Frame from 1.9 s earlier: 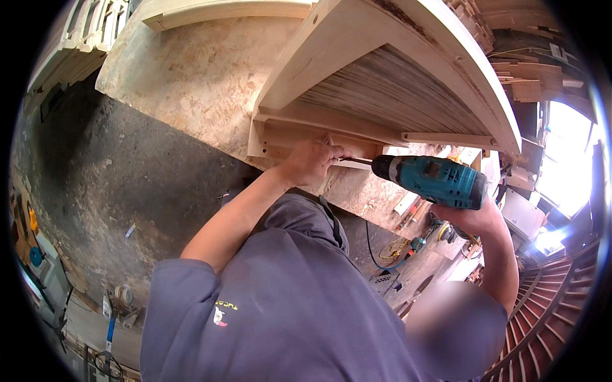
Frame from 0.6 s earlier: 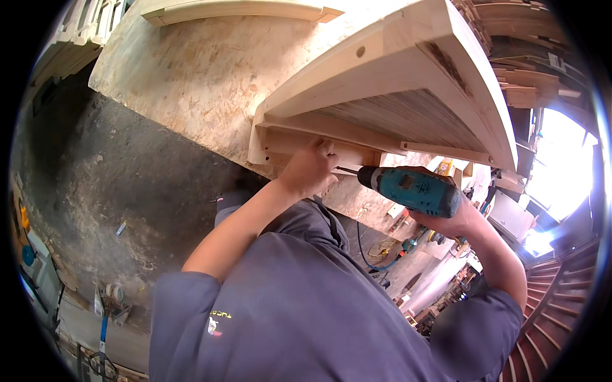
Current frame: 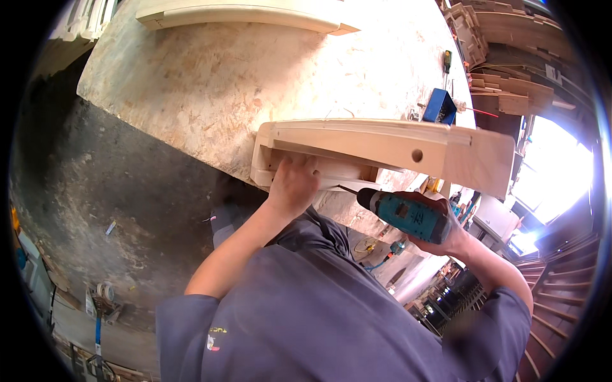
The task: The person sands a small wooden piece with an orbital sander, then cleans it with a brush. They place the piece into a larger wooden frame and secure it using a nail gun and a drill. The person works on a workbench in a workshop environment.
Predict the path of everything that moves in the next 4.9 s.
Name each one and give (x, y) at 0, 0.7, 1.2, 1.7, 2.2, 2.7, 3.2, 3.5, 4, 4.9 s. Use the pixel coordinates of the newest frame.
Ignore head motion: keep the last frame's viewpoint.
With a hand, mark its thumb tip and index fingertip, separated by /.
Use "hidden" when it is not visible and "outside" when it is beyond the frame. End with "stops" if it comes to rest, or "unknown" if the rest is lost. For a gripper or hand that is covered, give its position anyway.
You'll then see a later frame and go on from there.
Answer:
teal cordless drill: (408, 216) (401, 227) (399, 218) (392, 223) (390, 222) (392, 224) (396, 221) (403, 213) (376, 204) (375, 186)
left hand: (310, 181)/(311, 177) (314, 178)/(311, 181) (298, 185)/(313, 176) (256, 185)/(256, 177) (259, 163)/(260, 160) (267, 168)/(275, 165) (268, 174)/(278, 171) (272, 173)/(280, 168) (274, 178)/(280, 172) (278, 177)/(280, 167)
right hand: (411, 233)/(401, 196) (398, 235)/(386, 201) (410, 235)/(388, 196) (404, 238)/(389, 203) (396, 240)/(389, 205) (394, 239)/(390, 210) (407, 243)/(399, 199) (411, 251)/(399, 211) (378, 241)/(380, 193) (384, 219)/(366, 171)

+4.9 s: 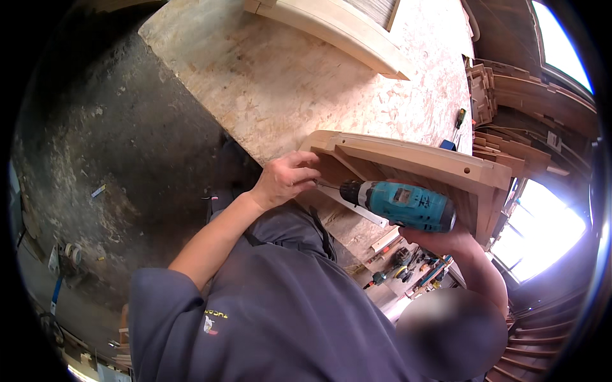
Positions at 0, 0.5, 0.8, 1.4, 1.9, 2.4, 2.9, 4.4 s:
teal cordless drill: (402, 204) (397, 219) (407, 217) (400, 217) (396, 218) (389, 226) (382, 227) (394, 247)
left hand: (311, 182)/(318, 174) (312, 187)/(316, 180) (313, 185)/(315, 179) (312, 187)/(316, 179) (300, 180)/(314, 172) (300, 177)/(313, 170) (300, 178)/(312, 170) (292, 173)/(307, 167)
right hand: (404, 231)/(396, 192) (404, 246)/(387, 196) (407, 242)/(397, 195) (402, 238)/(390, 189) (391, 241)/(380, 189) (385, 239)/(373, 190) (389, 239)/(364, 192) (385, 264)/(407, 251)

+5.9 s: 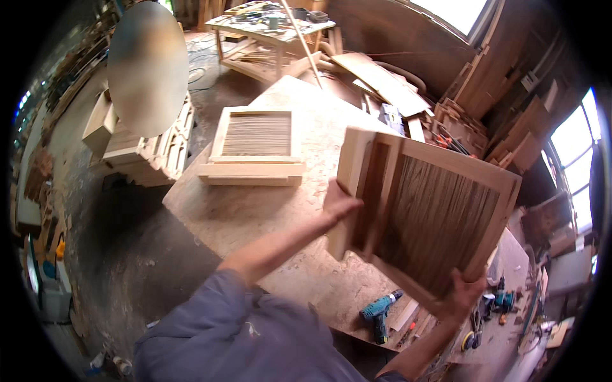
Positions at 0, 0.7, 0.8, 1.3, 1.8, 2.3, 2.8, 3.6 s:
curved wooden framed panel: (426, 220) (372, 219) (365, 211) (351, 190) (343, 189) stops
curved wooden framed panel: (254, 143) (254, 143) (254, 143) (259, 136) (249, 147) (237, 146) (254, 123) (230, 166)
left hand: (361, 203)/(350, 183) (374, 178)/(374, 163) (372, 161)/(372, 149) (227, 157)/(214, 146) (210, 154)/(205, 154) (209, 129)/(205, 127) (193, 116)/(193, 111) (128, 157)/(128, 158)
right hand: (456, 270)/(475, 259) (366, 267)/(382, 269) (360, 258)/(374, 260) (329, 239)/(329, 249) (334, 226)/(332, 232) (313, 237)/(309, 245) (287, 174)/(300, 171) (280, 214)/(292, 201)

